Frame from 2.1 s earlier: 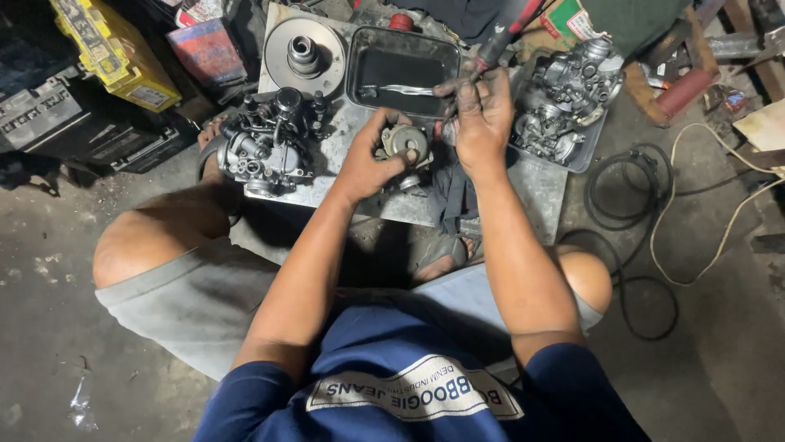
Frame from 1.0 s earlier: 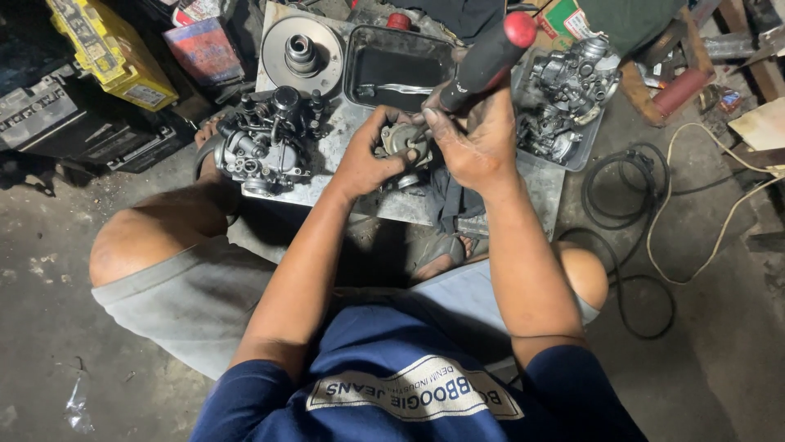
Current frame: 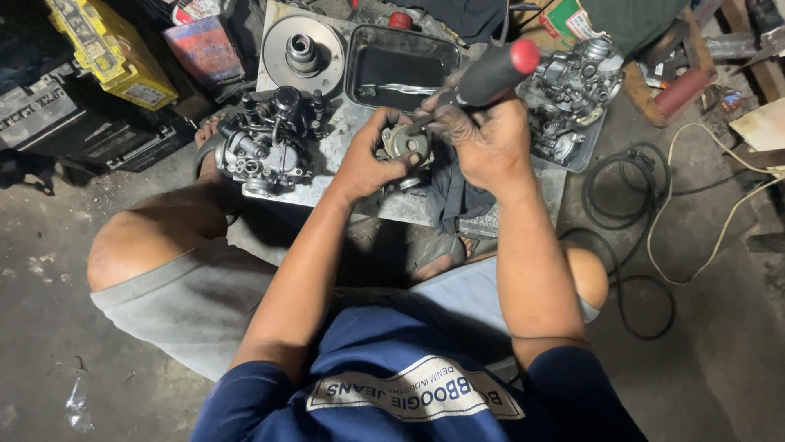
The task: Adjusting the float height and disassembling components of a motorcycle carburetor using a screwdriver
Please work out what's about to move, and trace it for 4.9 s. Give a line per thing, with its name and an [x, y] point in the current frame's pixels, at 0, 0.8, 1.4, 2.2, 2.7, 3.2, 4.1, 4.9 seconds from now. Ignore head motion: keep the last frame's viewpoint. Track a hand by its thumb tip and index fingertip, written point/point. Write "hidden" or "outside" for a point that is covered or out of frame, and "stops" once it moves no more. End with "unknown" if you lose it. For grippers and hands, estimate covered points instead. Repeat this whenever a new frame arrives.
red and black screwdriver: [473, 86] [448, 84] [432, 78] [431, 88] [432, 93] [451, 89] [454, 85] [456, 91]
round metal carburetor cap: [410, 145] [411, 145] [412, 148] [414, 150] [420, 155] stops
left hand: [409, 165]/[405, 127] [410, 164]/[407, 122] [411, 168]/[409, 126] [409, 172]/[413, 130] [419, 178]/[417, 134] [416, 178]/[420, 133] [413, 176]/[416, 133] [419, 179]/[419, 138]
right hand: [440, 115]/[448, 85] [413, 113]/[427, 83] [396, 109]/[461, 18] [430, 95]/[460, 38] [427, 95]/[455, 26] [440, 94]/[478, 21] [467, 88]/[485, 24] [449, 101]/[478, 40]

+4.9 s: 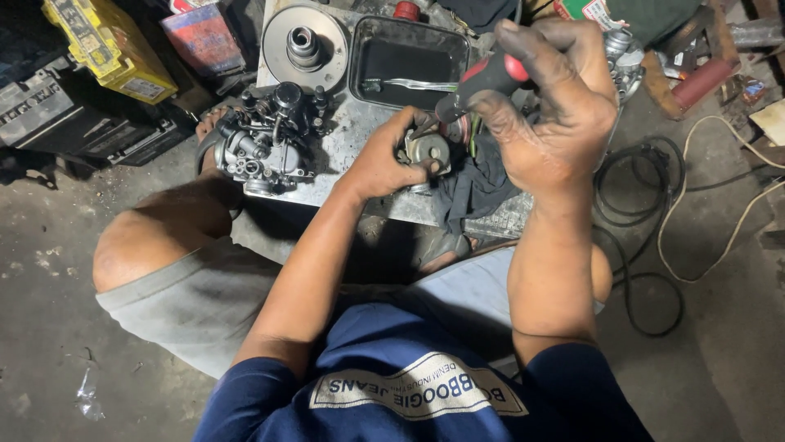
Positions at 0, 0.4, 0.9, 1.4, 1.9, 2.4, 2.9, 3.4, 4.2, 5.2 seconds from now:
red and black screwdriver: [473, 88] [471, 92] [464, 93] [465, 101] [467, 96] [467, 96] [464, 91] [462, 91] [453, 90] [450, 90]
right hand: [466, 98]/[499, 32] [466, 106]/[498, 34] [451, 109]/[493, 28] [452, 124]/[484, 41] [456, 110]/[491, 42] [460, 109]/[484, 53] [458, 100]/[489, 39] [448, 102]/[485, 32] [457, 102]/[480, 31] [452, 104]/[475, 38]

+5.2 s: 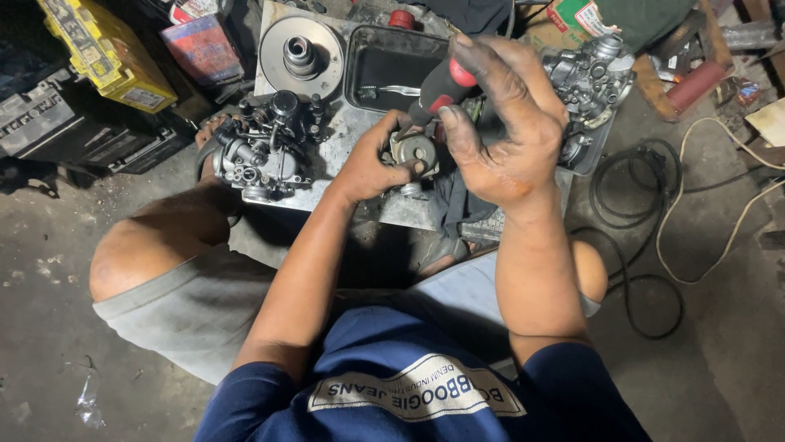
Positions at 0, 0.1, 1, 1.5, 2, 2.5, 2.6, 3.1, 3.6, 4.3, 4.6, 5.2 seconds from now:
right hand: [438, 109]/[457, 46] [436, 110]/[455, 44] [435, 102]/[457, 39] [434, 107]/[462, 39] [427, 110]/[458, 51] [437, 107]/[453, 57] [449, 106]/[455, 56] [423, 112]/[453, 54] [428, 115]/[453, 51] [426, 120]/[456, 59] [450, 109]/[458, 57] [444, 106]/[464, 55]

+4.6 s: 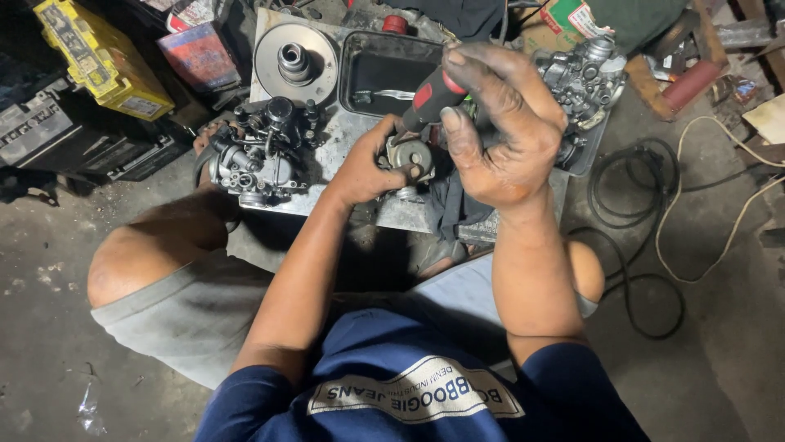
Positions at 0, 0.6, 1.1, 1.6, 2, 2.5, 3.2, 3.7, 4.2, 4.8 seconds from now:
right hand: [443, 112]/[449, 60] [437, 109]/[454, 59] [454, 104]/[461, 55] [446, 104]/[463, 55] [433, 113]/[459, 51] [442, 98]/[463, 53] [444, 100]/[466, 54] [425, 112]/[467, 58] [415, 114]/[454, 53] [412, 112]/[469, 31]

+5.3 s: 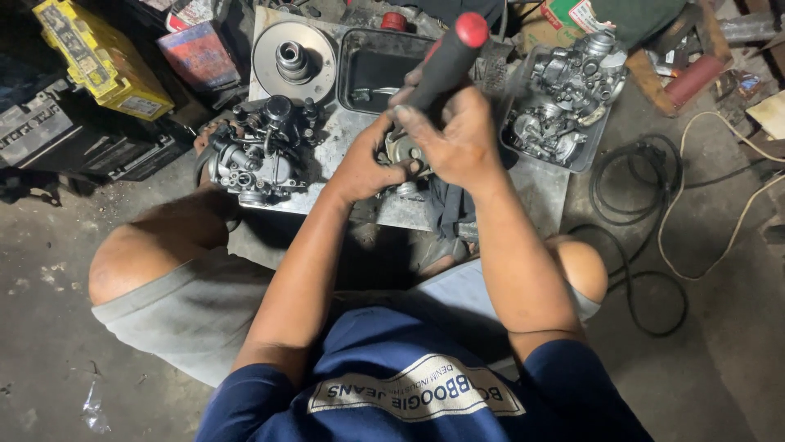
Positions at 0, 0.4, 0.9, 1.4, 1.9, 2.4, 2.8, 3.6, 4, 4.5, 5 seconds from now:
red and black screwdriver: [437, 76] [455, 71] [398, 124] [394, 116] [438, 103] [429, 120] [437, 111] [411, 128] [439, 107] [471, 77] [482, 70]
small metal carburetor body: [407, 173] [409, 173] [405, 175] [401, 170] [402, 173] [401, 173] [399, 173] [397, 174] [396, 169] stops
round metal carburetor cap: [408, 151] [414, 150] [411, 150] [407, 150] [404, 150] [403, 150] [401, 149] [397, 149] [407, 130] [428, 101] [432, 89]
left hand: [403, 173]/[409, 110] [413, 173]/[415, 108] [409, 172]/[409, 149] [409, 171]/[410, 155] [405, 166]/[405, 132] [406, 165]/[403, 132] [405, 166]/[403, 131] [391, 158]/[386, 106] [372, 152]/[394, 133] stops
right hand: [400, 115]/[409, 81] [414, 104]/[425, 71] [403, 147]/[417, 138] [402, 144]/[412, 123] [437, 129]/[451, 119] [436, 144]/[449, 130] [439, 134]/[449, 136] [401, 165]/[405, 138] [403, 140]/[415, 125] [445, 111]/[444, 95] [449, 103]/[453, 84]

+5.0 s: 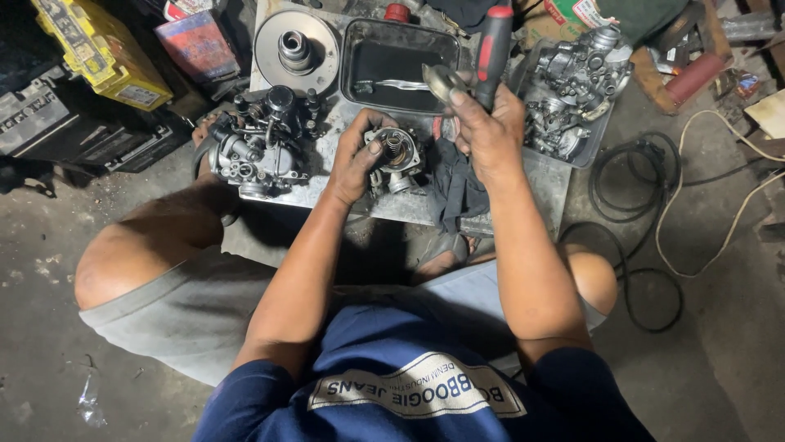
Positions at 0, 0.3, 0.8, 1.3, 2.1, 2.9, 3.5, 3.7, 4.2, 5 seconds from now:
red and black screwdriver: [491, 64] [474, 67] [452, 66] [448, 63] [448, 68] [421, 104] [497, 54] [493, 57] [484, 74] [409, 116]
round metal carburetor cap: [439, 83] [430, 93] [417, 93] [414, 93] [420, 83] stops
left hand: [381, 147]/[393, 130] [380, 147]/[391, 131] [378, 148]/[389, 129] [377, 149]/[388, 132] [368, 144]/[389, 128] [363, 141]/[398, 127] [369, 142]/[395, 132] [367, 142]/[393, 131] [364, 140]/[387, 128] [357, 143]/[388, 129]
right hand: [455, 97]/[460, 78] [436, 103]/[447, 75] [431, 101]/[433, 77] [422, 91]/[428, 80] [430, 92]/[434, 89] [405, 132]/[410, 125] [468, 81]/[471, 74] [474, 86]/[474, 87] [477, 101]/[479, 97] [419, 135]/[419, 108]

